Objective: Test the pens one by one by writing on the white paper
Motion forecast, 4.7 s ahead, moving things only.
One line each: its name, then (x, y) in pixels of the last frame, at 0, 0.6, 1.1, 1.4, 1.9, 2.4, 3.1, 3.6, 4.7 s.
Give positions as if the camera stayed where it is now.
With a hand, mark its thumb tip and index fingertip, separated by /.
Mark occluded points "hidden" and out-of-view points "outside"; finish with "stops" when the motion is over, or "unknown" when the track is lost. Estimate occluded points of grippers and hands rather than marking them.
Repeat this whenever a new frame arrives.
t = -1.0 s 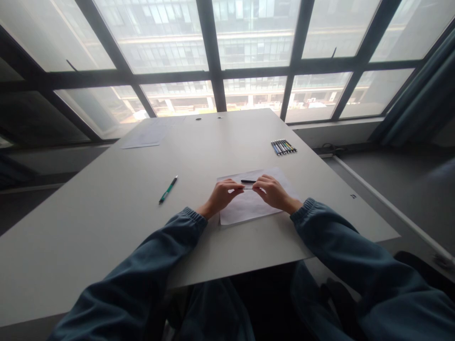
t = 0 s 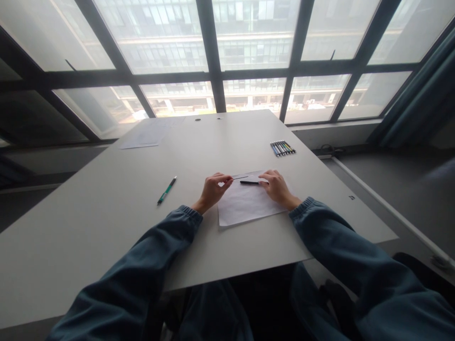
black pen: (252, 183) (261, 175) (262, 175) (256, 180) (252, 182) stops
left hand: (233, 180)/(234, 183) (230, 177)/(230, 180) (232, 179)/(233, 182) (235, 182)/(237, 184) (238, 184)/(239, 185) (239, 184)/(237, 182) (238, 184)/(238, 181) (238, 184)/(239, 181) (241, 187)/(238, 181)
right hand: (261, 181)/(257, 178) (265, 176)/(263, 177) (267, 176)/(265, 176) (262, 180)/(260, 181) (258, 183)/(256, 184) stops

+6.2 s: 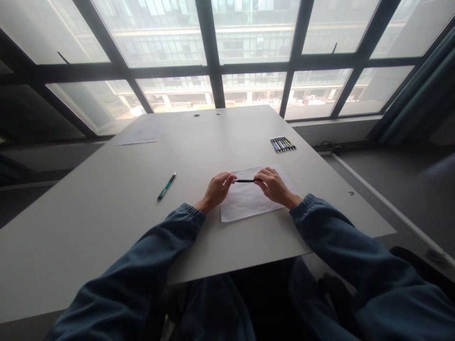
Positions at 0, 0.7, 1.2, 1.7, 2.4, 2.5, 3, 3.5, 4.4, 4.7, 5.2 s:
black pen: (250, 181) (250, 182) (250, 182) (253, 173) (281, 172) (282, 171) (278, 172) (280, 170) (276, 179) stops
left hand: (235, 177)/(237, 180) (237, 178)/(233, 189) (239, 182)/(237, 187) (237, 179)/(236, 188) (230, 175)/(235, 182) (233, 178)/(236, 180) (242, 194)/(245, 182) unknown
right hand: (255, 182)/(254, 183) (254, 183)/(253, 183) (255, 182)/(254, 185) (260, 171)/(258, 171) (296, 152)/(291, 166) (296, 151)/(289, 163) (295, 151)/(276, 162) (269, 168)/(272, 172) (261, 184)/(267, 187) (263, 181)/(269, 185) (270, 172)/(268, 174)

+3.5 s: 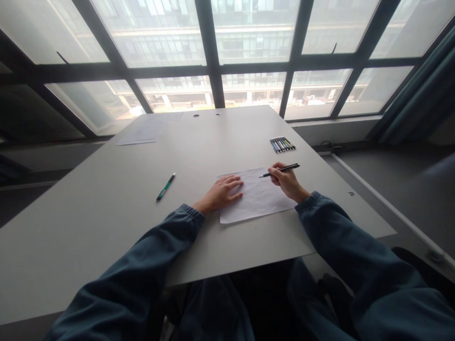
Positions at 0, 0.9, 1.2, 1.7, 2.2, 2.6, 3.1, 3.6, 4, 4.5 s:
black pen: (280, 170) (276, 180) (277, 179) (276, 176) (259, 182) (253, 174) (253, 176) (249, 175) (245, 179) (242, 172)
right hand: (269, 168)/(272, 172) (261, 184)/(267, 187) (263, 182)/(269, 185) (271, 173)/(268, 174) (260, 186)/(255, 182) (272, 167)/(262, 172) (270, 171)/(264, 174) (264, 177)/(261, 175) (260, 185)/(256, 184) (261, 177)/(262, 182)

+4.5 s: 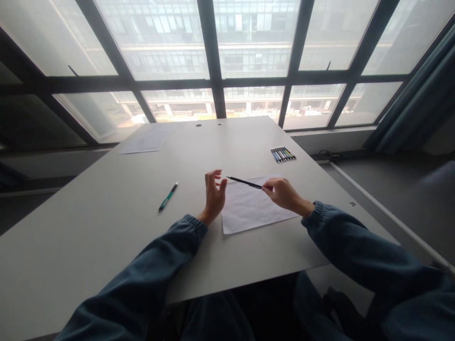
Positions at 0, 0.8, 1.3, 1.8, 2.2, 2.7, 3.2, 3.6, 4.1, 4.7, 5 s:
black pen: (247, 183) (287, 157) (289, 155) stops
green pen: (168, 197) (168, 197) (168, 197) (168, 197) (168, 197) (171, 192) (182, 191) (236, 183) (254, 181) stops
left hand: (225, 180)/(222, 174) (224, 181)/(227, 177) (223, 185)/(228, 179) (222, 189)/(229, 183) (218, 180)/(223, 177) (179, 185)/(175, 184) (190, 178)/(190, 175) (227, 173)/(225, 170) (239, 185)/(237, 181) stops
right hand: (264, 187)/(264, 191) (275, 163)/(278, 162) (276, 162)/(279, 160) (277, 159)/(279, 158) (272, 160)/(276, 160) (258, 180)/(265, 190) (257, 185)/(261, 194) (257, 184)/(254, 187) (269, 183)/(269, 183) stops

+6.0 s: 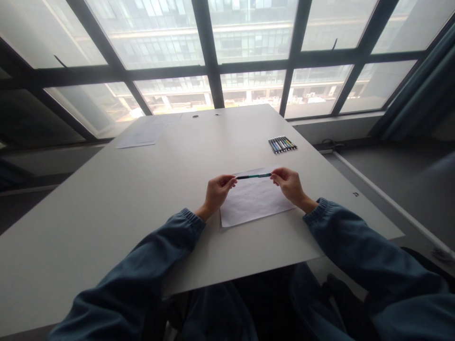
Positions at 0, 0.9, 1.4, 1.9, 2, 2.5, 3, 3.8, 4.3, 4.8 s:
left hand: (237, 179)/(236, 177) (237, 178)/(237, 182) (237, 178)/(237, 183) (237, 178)/(237, 184) (236, 178)/(237, 184) (236, 177)/(236, 185) (236, 177)/(237, 186) (236, 177)/(236, 188) (236, 178)/(237, 186) (240, 181)/(239, 178)

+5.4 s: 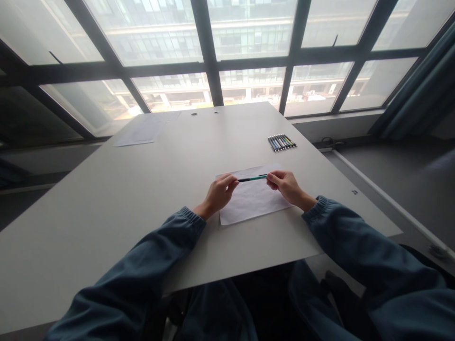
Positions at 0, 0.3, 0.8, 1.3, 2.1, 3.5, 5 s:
green pen: (252, 178) (252, 179) (254, 176) (254, 177) (254, 178) (254, 178) (265, 167)
left hand: (239, 182)/(239, 186) (236, 180)/(233, 193) (239, 180)/(238, 176) (235, 178)/(238, 188) (238, 180)/(237, 186) (238, 179)/(238, 186) (235, 177)/(236, 179)
right hand: (268, 175)/(266, 181) (266, 178)/(265, 179) (268, 174)/(268, 177) (268, 175)/(267, 177) (268, 175)/(267, 177) (267, 175)/(267, 177) (276, 167)/(276, 165)

